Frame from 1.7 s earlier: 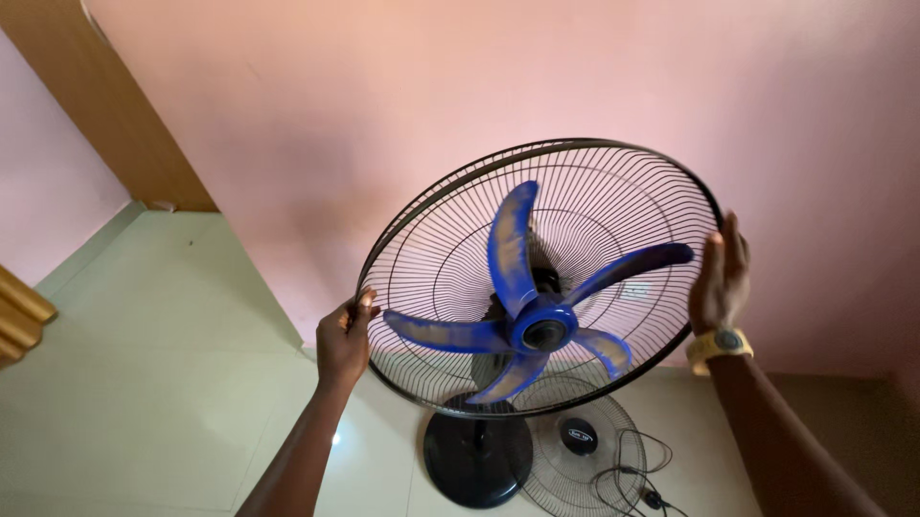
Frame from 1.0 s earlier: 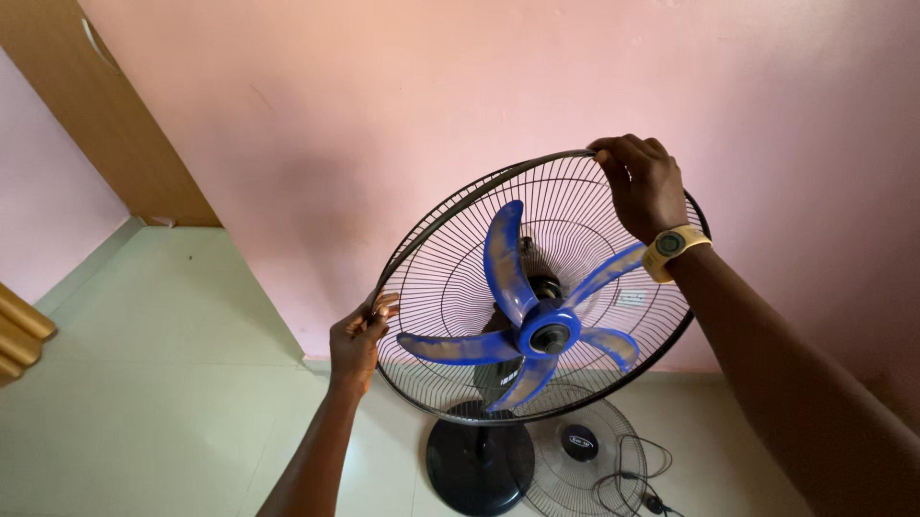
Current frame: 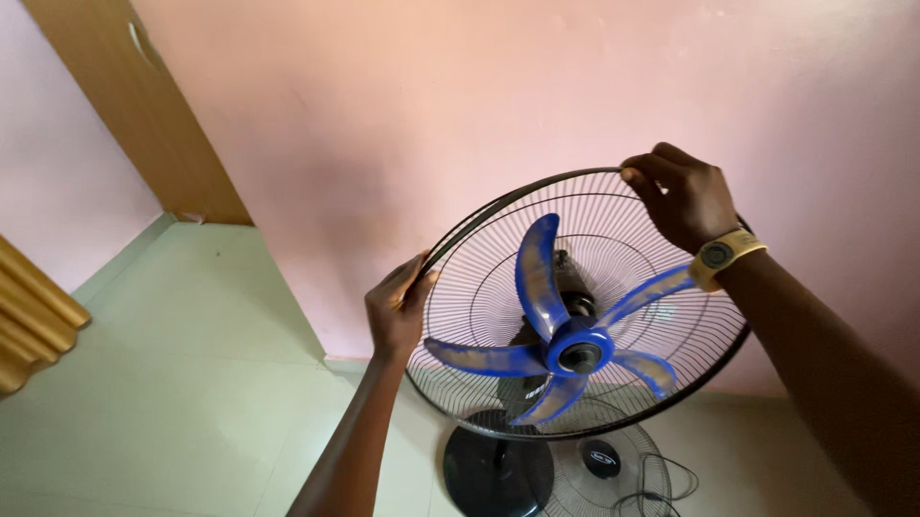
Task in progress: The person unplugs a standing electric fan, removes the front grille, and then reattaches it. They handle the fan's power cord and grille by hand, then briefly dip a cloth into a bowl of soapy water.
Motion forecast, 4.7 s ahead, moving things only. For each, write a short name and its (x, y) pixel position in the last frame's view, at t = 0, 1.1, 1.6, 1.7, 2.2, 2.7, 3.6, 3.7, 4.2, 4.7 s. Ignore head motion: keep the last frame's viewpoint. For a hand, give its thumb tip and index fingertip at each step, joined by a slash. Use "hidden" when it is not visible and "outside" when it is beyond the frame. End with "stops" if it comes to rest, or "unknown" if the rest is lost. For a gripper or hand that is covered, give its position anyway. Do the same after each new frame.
left hand: (432, 276)/(423, 256) (460, 240)/(451, 221) (458, 228)/(452, 230) (460, 225)/(452, 214) (461, 229)/(456, 228) (463, 232)/(459, 224) (467, 255)/(458, 231) (461, 249)/(458, 231) (465, 248)/(463, 228) (470, 254)/(464, 230)
right hand: (624, 170)/(626, 170) (624, 175)/(615, 164) (615, 175)/(618, 175) (614, 173)/(619, 175) (610, 171)/(615, 177) (608, 178)/(608, 176) (591, 181)/(620, 190) (589, 182)/(619, 190) (591, 184)/(604, 176) (644, 206)/(644, 192)

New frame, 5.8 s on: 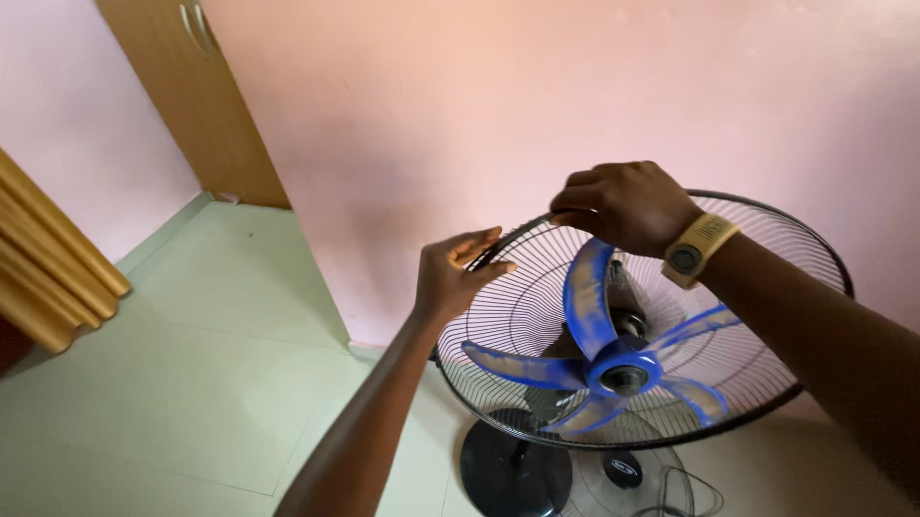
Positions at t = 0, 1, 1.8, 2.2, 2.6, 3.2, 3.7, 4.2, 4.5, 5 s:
black standing fan with blue blades: (622, 349) (637, 353) (631, 357) (608, 348) (594, 353) (562, 345) (562, 345) (582, 348) (588, 341) (573, 339)
left hand: (512, 266)/(496, 229) (495, 265)/(485, 266) (450, 318)/(445, 325) (433, 333)/(424, 330) (426, 347)/(424, 347) (448, 403)/(447, 398) (458, 406)/(460, 408) (440, 378)/(434, 366) (432, 373)/(436, 382) (460, 402)/(452, 400)
right hand: (554, 221)/(556, 210) (529, 238)/(545, 218) (538, 244)/(559, 216) (802, 260)/(801, 233) (845, 293)/(837, 305) (711, 422)/(714, 404) (683, 431)/(687, 432) (673, 445)/(683, 434) (679, 443)/(684, 437) (688, 444)/(694, 431)

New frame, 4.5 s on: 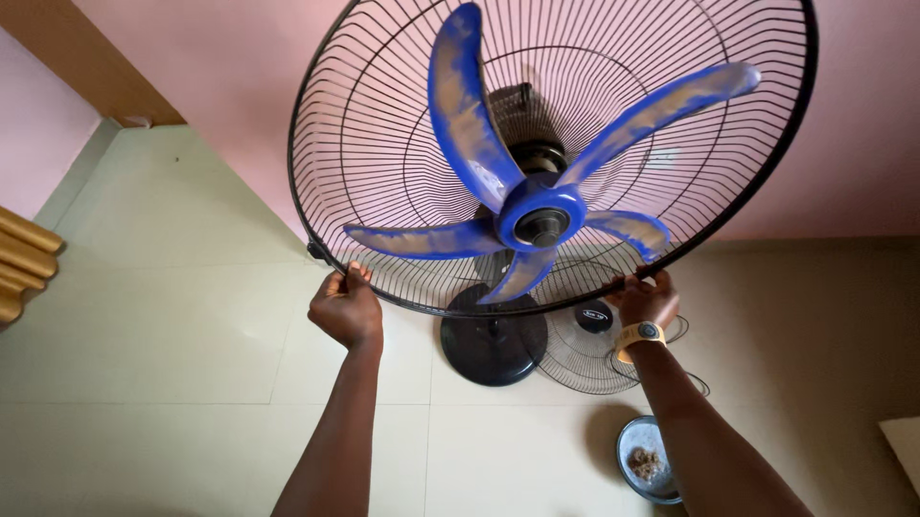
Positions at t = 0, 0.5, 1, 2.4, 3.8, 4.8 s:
black standing fan with blue blades: (539, 198) (526, 200) (473, 206) (559, 315) stops
left hand: (355, 264)/(363, 273) (402, 288)/(395, 287) (444, 316)/(442, 311) (627, 446)/(621, 446) (622, 434)/(626, 454) (642, 430)/(644, 445)
right hand: (632, 278)/(636, 270) (642, 276)/(647, 263) (716, 217)/(717, 211) (643, 481)/(651, 466) (656, 442)/(638, 440) (652, 430)/(650, 451)

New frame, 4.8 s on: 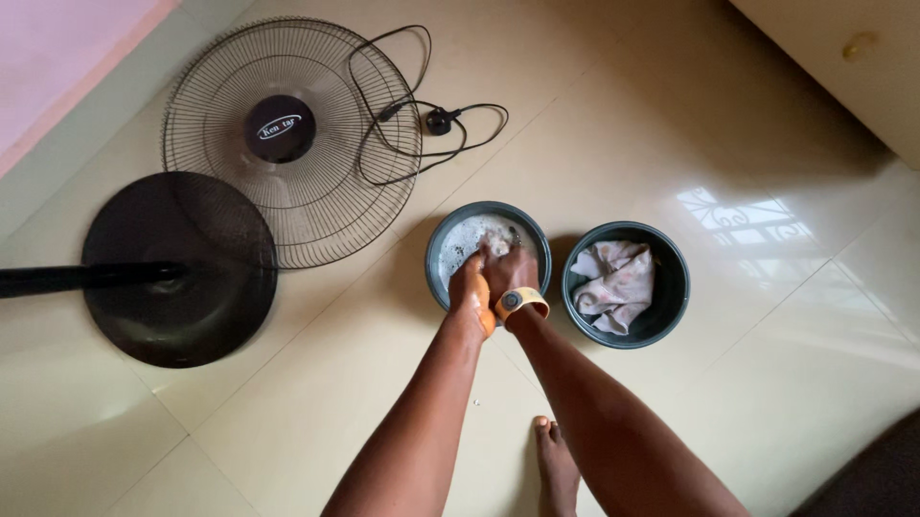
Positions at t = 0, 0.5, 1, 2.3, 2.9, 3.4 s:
brown fibrous scrubbing sponge: (496, 251) (504, 255) (520, 262) (619, 468) outside (573, 329)
left hand: (478, 251)/(494, 256) (497, 245)/(501, 249) (505, 247)/(518, 271) (554, 355)/(552, 313) (437, 303)/(573, 237) (422, 286)/(497, 258)
right hand: (486, 244)/(503, 259) (507, 257)/(507, 236) (520, 257)/(514, 269) (568, 363)/(558, 328) (570, 414)/(555, 359) (517, 246)/(542, 260)

